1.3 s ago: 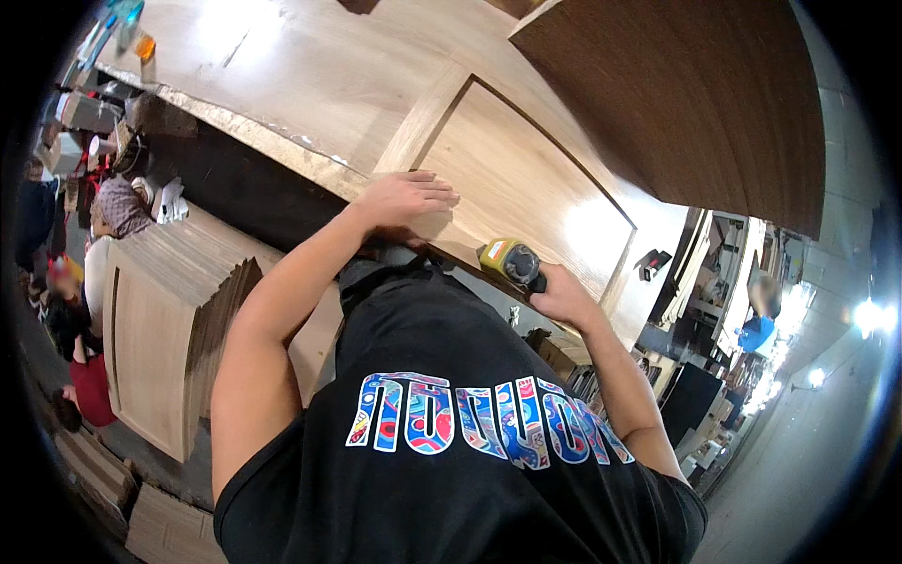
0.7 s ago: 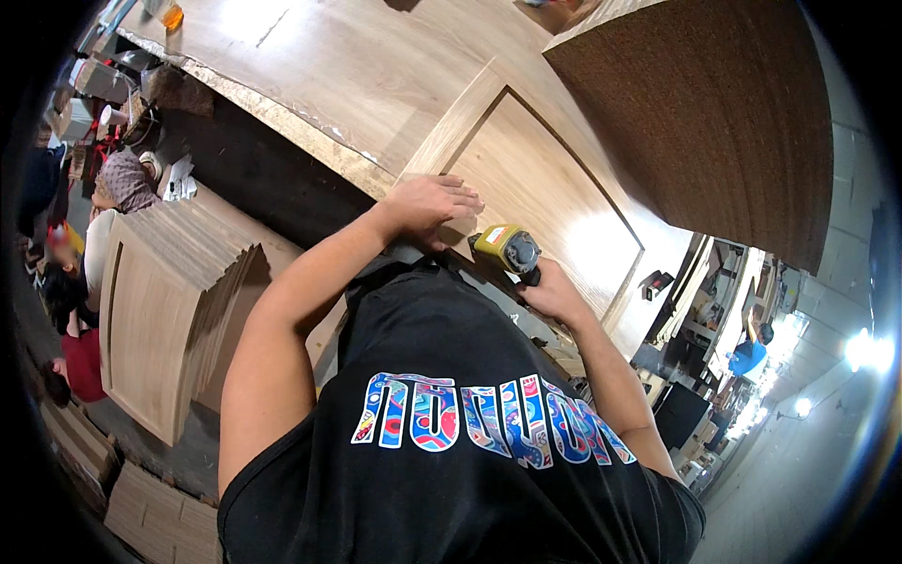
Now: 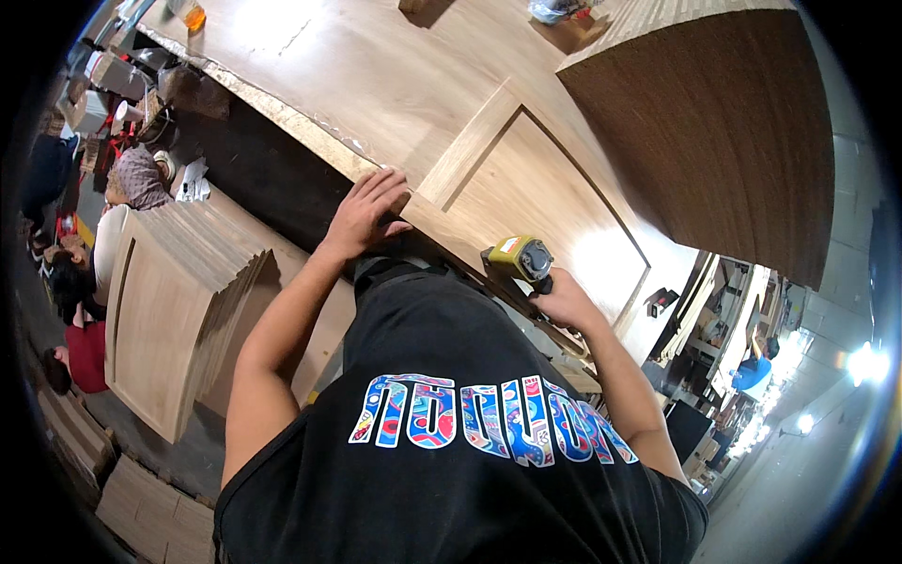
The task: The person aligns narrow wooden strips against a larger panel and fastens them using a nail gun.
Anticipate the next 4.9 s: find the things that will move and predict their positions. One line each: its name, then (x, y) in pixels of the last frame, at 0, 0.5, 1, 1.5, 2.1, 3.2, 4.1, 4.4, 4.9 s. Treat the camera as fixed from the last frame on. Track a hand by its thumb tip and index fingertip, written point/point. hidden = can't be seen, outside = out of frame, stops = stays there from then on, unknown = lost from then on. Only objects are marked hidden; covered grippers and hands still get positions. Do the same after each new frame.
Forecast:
yellow and black nail gun: (520, 265) (492, 244) (488, 241) (472, 221) (471, 217) (530, 260) (625, 345) stops
left hand: (408, 225)/(408, 186) (408, 222)/(411, 194) (410, 222)/(411, 194) (410, 220)/(414, 195) (412, 218)/(416, 194) (385, 214)/(384, 192) (483, 290)/(503, 256) (479, 287)/(502, 255) (487, 288)/(505, 264)
right hand: (533, 297)/(525, 281) (506, 279)/(501, 260) (507, 277)/(499, 259) (484, 254)/(481, 233) (484, 250)/(477, 230) (527, 295)/(531, 260) (604, 336)/(625, 336) (608, 335)/(626, 337) (594, 319)/(608, 320)

